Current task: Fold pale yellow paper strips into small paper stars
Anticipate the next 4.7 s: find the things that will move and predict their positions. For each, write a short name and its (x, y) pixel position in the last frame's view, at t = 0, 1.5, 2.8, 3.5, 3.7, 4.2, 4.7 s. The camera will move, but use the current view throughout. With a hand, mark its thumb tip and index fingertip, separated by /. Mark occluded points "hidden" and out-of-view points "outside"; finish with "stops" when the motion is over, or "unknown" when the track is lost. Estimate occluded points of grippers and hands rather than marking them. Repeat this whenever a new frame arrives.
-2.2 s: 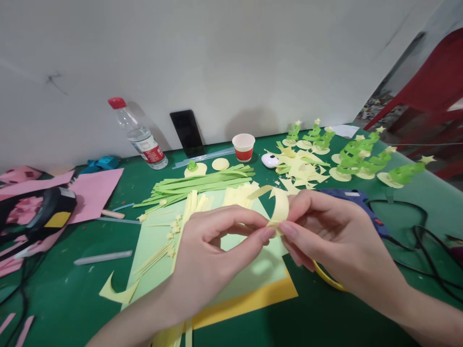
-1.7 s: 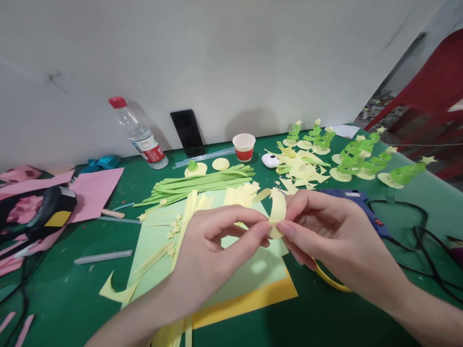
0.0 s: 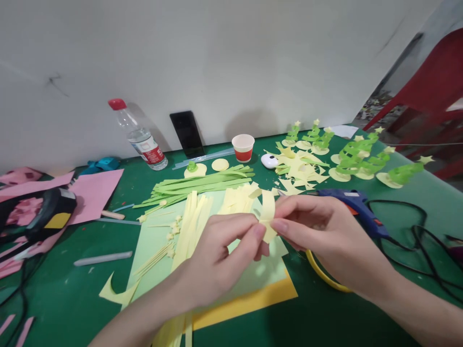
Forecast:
pale yellow paper strip: (268, 214) (252, 207) (242, 205) (268, 205) (271, 200) (268, 205) (274, 203)
left hand: (261, 225)/(263, 269) (268, 219)/(266, 232) (263, 216)/(263, 224) (264, 220)/(279, 235) (268, 226)/(281, 234) (266, 221)/(266, 239) (261, 219)/(264, 242)
right hand: (265, 228)/(277, 239) (271, 228)/(280, 239) (265, 221)/(269, 228) (274, 233)/(285, 255) (278, 243)/(299, 263) (266, 227)/(278, 241) (260, 230)/(275, 230)

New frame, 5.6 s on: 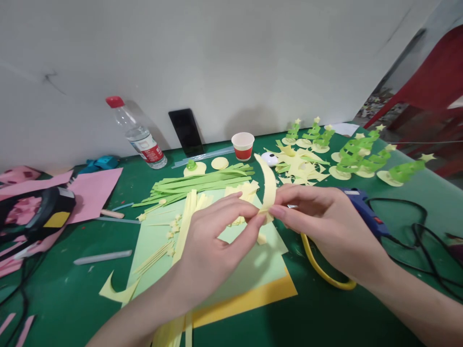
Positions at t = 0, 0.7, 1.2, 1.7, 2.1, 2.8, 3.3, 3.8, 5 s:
pale yellow paper strip: (269, 193) (282, 187) (241, 260) (241, 174) (229, 198) (230, 208) (222, 193) (249, 172) (296, 195)
left hand: (260, 215)/(265, 237) (265, 219)/(265, 231) (268, 212)/(264, 233) (260, 215)/(264, 227) (263, 216)/(266, 224) (264, 219)/(271, 242) (270, 215)/(270, 224) (259, 220)/(272, 225) (257, 214)/(262, 250)
right hand: (263, 216)/(272, 223) (281, 208)/(270, 234) (273, 214)/(265, 228) (270, 223)/(275, 227) (271, 213)/(276, 230) (265, 227)/(286, 265) (267, 220)/(276, 255) (273, 220)/(302, 253) (267, 209)/(264, 235)

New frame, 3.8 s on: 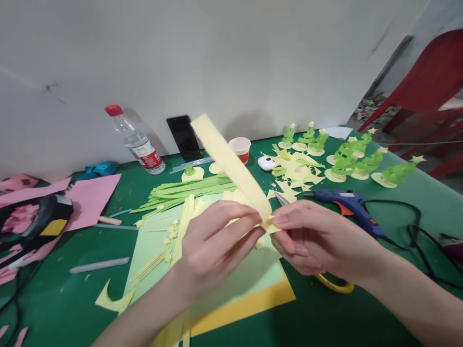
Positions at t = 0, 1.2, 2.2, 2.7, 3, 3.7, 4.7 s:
pale yellow paper strip: (242, 178) (287, 200) (254, 193) (234, 216) (232, 211) (234, 210) (280, 200)
left hand: (253, 224)/(265, 230) (251, 219)/(256, 254) (227, 225)/(265, 219) (256, 225)/(257, 233) (251, 218)/(255, 226) (257, 224)/(256, 232) (252, 218)/(261, 224)
right hand: (265, 224)/(292, 256) (261, 214)/(257, 239) (261, 216)/(264, 236) (264, 216)/(266, 237) (262, 218)/(255, 227) (254, 229)/(263, 249) (266, 236)/(265, 238)

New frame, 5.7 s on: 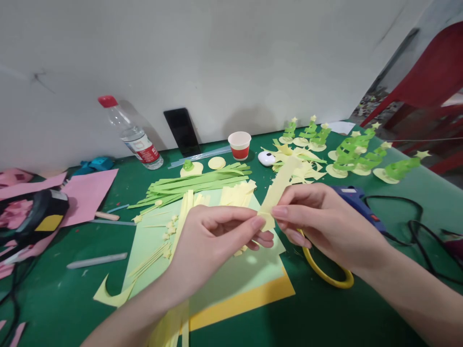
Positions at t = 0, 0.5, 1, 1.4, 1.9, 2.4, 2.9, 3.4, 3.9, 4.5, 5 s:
pale yellow paper strip: (273, 196) (272, 202) (261, 246) (267, 202) (248, 209) (266, 221) (266, 213) (266, 209) (266, 210) (264, 208) (261, 213)
left hand: (263, 221)/(273, 234) (263, 217)/(267, 229) (269, 213)/(264, 244) (235, 218)/(266, 227) (257, 216)/(260, 223) (256, 217)/(273, 219) (257, 216)/(263, 227) (259, 220)/(260, 241) (263, 219)/(269, 246) (260, 220)/(275, 222) (264, 222)/(266, 236)
right hand: (262, 224)/(280, 228) (272, 212)/(267, 235) (278, 220)/(270, 237) (269, 220)/(282, 232) (264, 217)/(268, 230) (265, 227)/(284, 242) (266, 223)/(268, 228) (259, 221)/(269, 224) (263, 221)/(267, 229) (262, 218)/(273, 223) (265, 218)/(263, 233)

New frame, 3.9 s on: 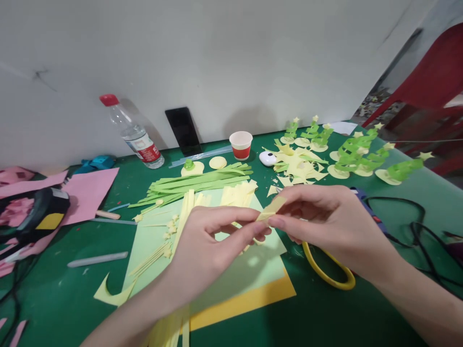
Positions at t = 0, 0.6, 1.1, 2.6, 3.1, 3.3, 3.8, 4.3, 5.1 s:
pale yellow paper strip: (269, 211) (266, 208) (264, 214) (302, 203) (299, 209) (299, 210) (276, 261) (266, 229) (274, 243)
left hand: (266, 220)/(272, 247) (262, 221)/(278, 223) (267, 223)/(269, 238) unknown
right hand: (265, 222)/(269, 230) (264, 219)/(277, 225) (267, 219)/(266, 234) (292, 215)/(330, 231) (288, 218)/(320, 238) (287, 215)/(318, 238) (290, 244)/(289, 269) (261, 233)/(281, 256) (277, 239)/(308, 282)

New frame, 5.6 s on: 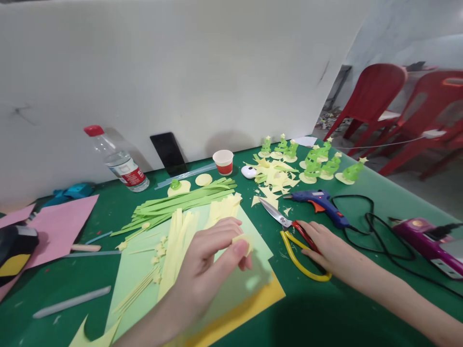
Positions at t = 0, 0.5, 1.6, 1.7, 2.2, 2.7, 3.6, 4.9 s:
pale yellow paper strip: (244, 243) (237, 232) (226, 227) (226, 227) (229, 224) (227, 226) (246, 243) (251, 243)
scissors with yellow and red handles: (294, 231) (315, 223) (277, 246) (277, 246) (277, 245) (276, 244) (267, 227) (267, 227)
left hand: (243, 238)/(241, 282) (238, 226)/(242, 266) (226, 223)/(237, 255) (226, 223)/(238, 257) (224, 227)/(237, 257) (224, 222)/(238, 257) (248, 236)/(271, 263) (254, 240)/(252, 250)
right hand: (304, 247)/(292, 227) (302, 237)/(295, 226) (292, 260)/(257, 223) (291, 258)/(257, 222) (293, 256)/(260, 224) (297, 253)/(262, 225) (255, 239)/(244, 224) (251, 240)/(239, 238)

